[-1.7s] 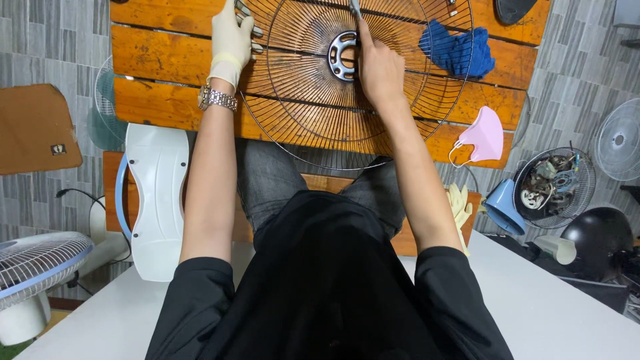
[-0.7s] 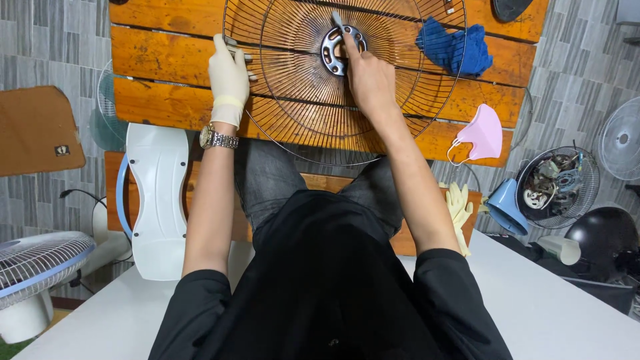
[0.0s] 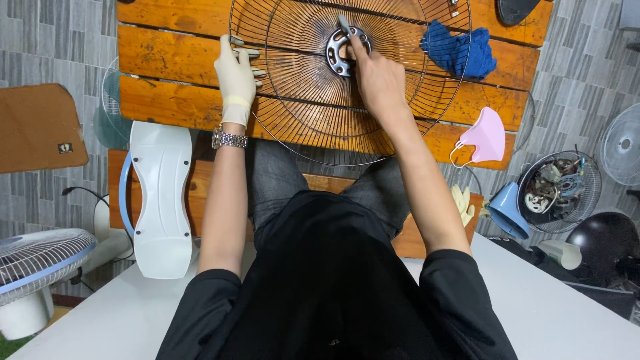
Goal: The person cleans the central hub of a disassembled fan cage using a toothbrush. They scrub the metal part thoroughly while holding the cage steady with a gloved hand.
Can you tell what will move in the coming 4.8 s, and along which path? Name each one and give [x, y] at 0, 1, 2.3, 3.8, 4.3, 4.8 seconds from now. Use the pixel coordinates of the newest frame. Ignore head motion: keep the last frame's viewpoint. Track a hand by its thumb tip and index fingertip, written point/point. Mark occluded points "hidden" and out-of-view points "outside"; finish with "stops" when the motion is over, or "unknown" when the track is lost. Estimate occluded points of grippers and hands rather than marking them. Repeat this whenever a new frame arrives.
grey toothbrush: [347, 29] [351, 27] [346, 6] [346, 10] [347, 19] [341, 5]
left hand: [240, 51]/[241, 41] [240, 51]/[242, 43] [242, 70]/[238, 51] [245, 69]/[233, 47] [246, 77]/[228, 51] [248, 85]/[223, 51]
right hand: [363, 58]/[355, 32] [364, 58]/[357, 31] [350, 40]/[352, 11] [361, 45]/[352, 14] [355, 46]/[356, 23] [359, 37]/[347, 7]

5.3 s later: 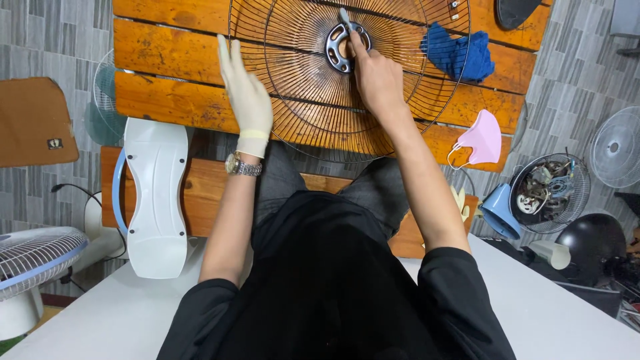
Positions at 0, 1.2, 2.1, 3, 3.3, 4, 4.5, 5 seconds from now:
grey toothbrush: [347, 23] [346, 25] [347, 25] [344, 9] [347, 25] [341, 9] [345, 31] [340, 11]
left hand: [251, 77]/[238, 38] [359, 72]/[345, 63] [352, 62]/[345, 63] [347, 59]/[344, 60] [350, 58]/[345, 59] [342, 56]/[343, 59] stops
right hand: [367, 60]/[355, 31] [356, 52]/[354, 30] [358, 54]/[355, 30] [363, 42]/[352, 11] [356, 55]/[355, 30] [362, 43]/[348, 12] [359, 63]/[354, 39] [353, 41]/[348, 17]

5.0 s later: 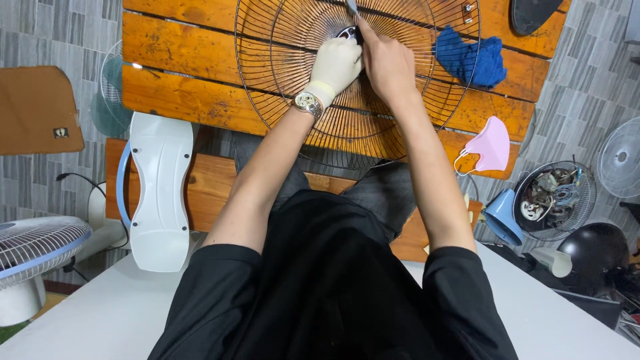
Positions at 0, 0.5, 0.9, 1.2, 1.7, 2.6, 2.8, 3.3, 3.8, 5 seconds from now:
grey toothbrush: [353, 8] [353, 9] [353, 17] [351, 27] [345, 8] [361, 31] [356, 27] [351, 11] [351, 12] [356, 31]
left hand: [357, 53]/[355, 57] [355, 53]/[355, 56] [363, 50]/[355, 59] [359, 53]/[353, 57] [352, 56]/[352, 56] [367, 65]/[356, 64] [365, 62]/[353, 64] [361, 59]/[350, 64] stops
right hand: [364, 40]/[361, 14] [367, 42]/[359, 16] [365, 46]/[362, 25] [364, 56]/[362, 34] [360, 33]/[351, 11] [373, 60]/[368, 38] [367, 56]/[365, 33] [364, 39]/[357, 15] [366, 43]/[360, 15] [375, 69]/[366, 39]

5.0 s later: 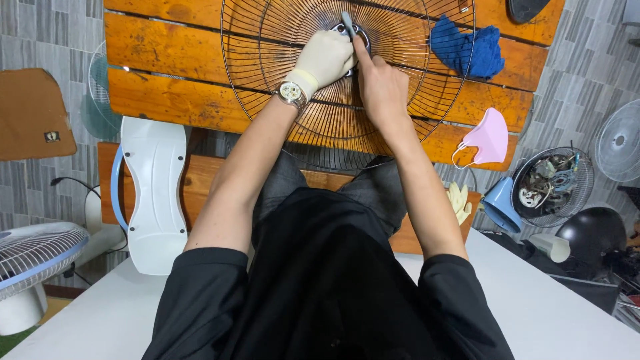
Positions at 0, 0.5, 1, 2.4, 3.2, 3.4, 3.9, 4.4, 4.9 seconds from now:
grey toothbrush: [350, 26] [346, 4] [342, 2] [342, 17] [335, 5] outside [333, 3] [339, 23] [342, 20]
left hand: [354, 52]/[346, 53] [351, 50]/[343, 53] [344, 50]/[340, 52] [346, 46]/[340, 52] [338, 46]/[338, 51] [338, 47]/[339, 50] [335, 44]/[337, 50] [341, 47]/[339, 48] [349, 65]/[344, 58]
right hand: [371, 65]/[361, 34] [360, 39]/[356, 12] [363, 40]/[352, 9] [360, 49]/[352, 22] [353, 37]/[347, 10] [358, 31]/outside [354, 38]/[344, 8] [360, 57]/[350, 29] [353, 52]/[352, 27]

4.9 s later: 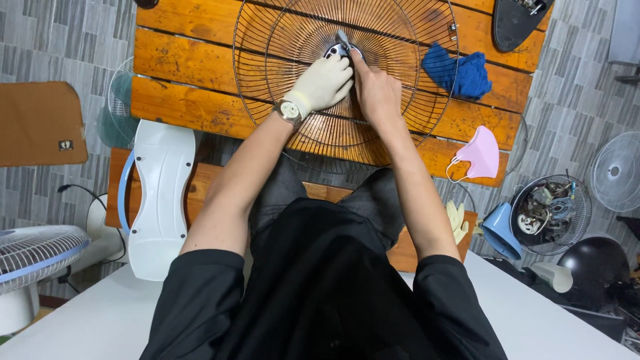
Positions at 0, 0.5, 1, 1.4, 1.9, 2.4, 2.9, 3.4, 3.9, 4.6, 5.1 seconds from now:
grey toothbrush: [346, 42] [348, 42] [349, 44] [344, 40] [333, 25] [339, 33] [336, 22] [337, 22] [337, 33] [326, 18] [325, 6]
black wire fan cage with metal hub: [344, 64] [345, 67] [346, 66] [343, 63] [343, 61] [344, 61] [342, 62] [344, 61] [340, 58] [333, 57] [333, 53]
left hand: [352, 82]/[347, 76] [341, 112]/[336, 81] [346, 89]/[338, 80] [346, 86]/[339, 75] [344, 85]/[336, 75] [342, 80]/[338, 70] [339, 80]/[342, 58] [337, 66]/[341, 31] [330, 54]/[329, 14] [329, 52]/[319, 11] [330, 48]/[316, 6]
right hand: [356, 70]/[355, 48] [356, 69]/[356, 47] [360, 72]/[358, 49] [355, 69]/[352, 46] [352, 53]/[341, 29] [352, 60]/[347, 40] [350, 46]/[344, 25] [344, 46]/[342, 25] [362, 75]/[345, 41] [336, 45]/[333, 23] [336, 40]/[334, 15]

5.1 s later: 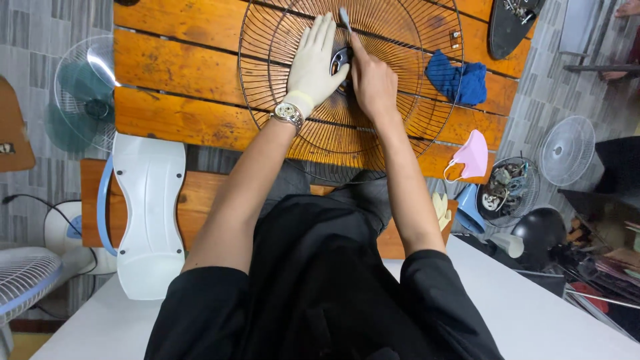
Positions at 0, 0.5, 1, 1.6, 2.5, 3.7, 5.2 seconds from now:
grey toothbrush: [347, 23] [362, 60] [366, 48] [359, 45] [354, 26] [360, 38] [366, 61]
left hand: [347, 63]/[334, 19] [349, 65]/[335, 20] [353, 67]/[343, 23] [351, 66]/[343, 21] [350, 65]/[347, 27] stops
right hand: [357, 59]/[355, 32] [373, 97]/[369, 68] [378, 79]/[374, 53] [371, 75]/[367, 49] [369, 67]/[364, 33] [368, 73]/[368, 46] [374, 89]/[374, 66]

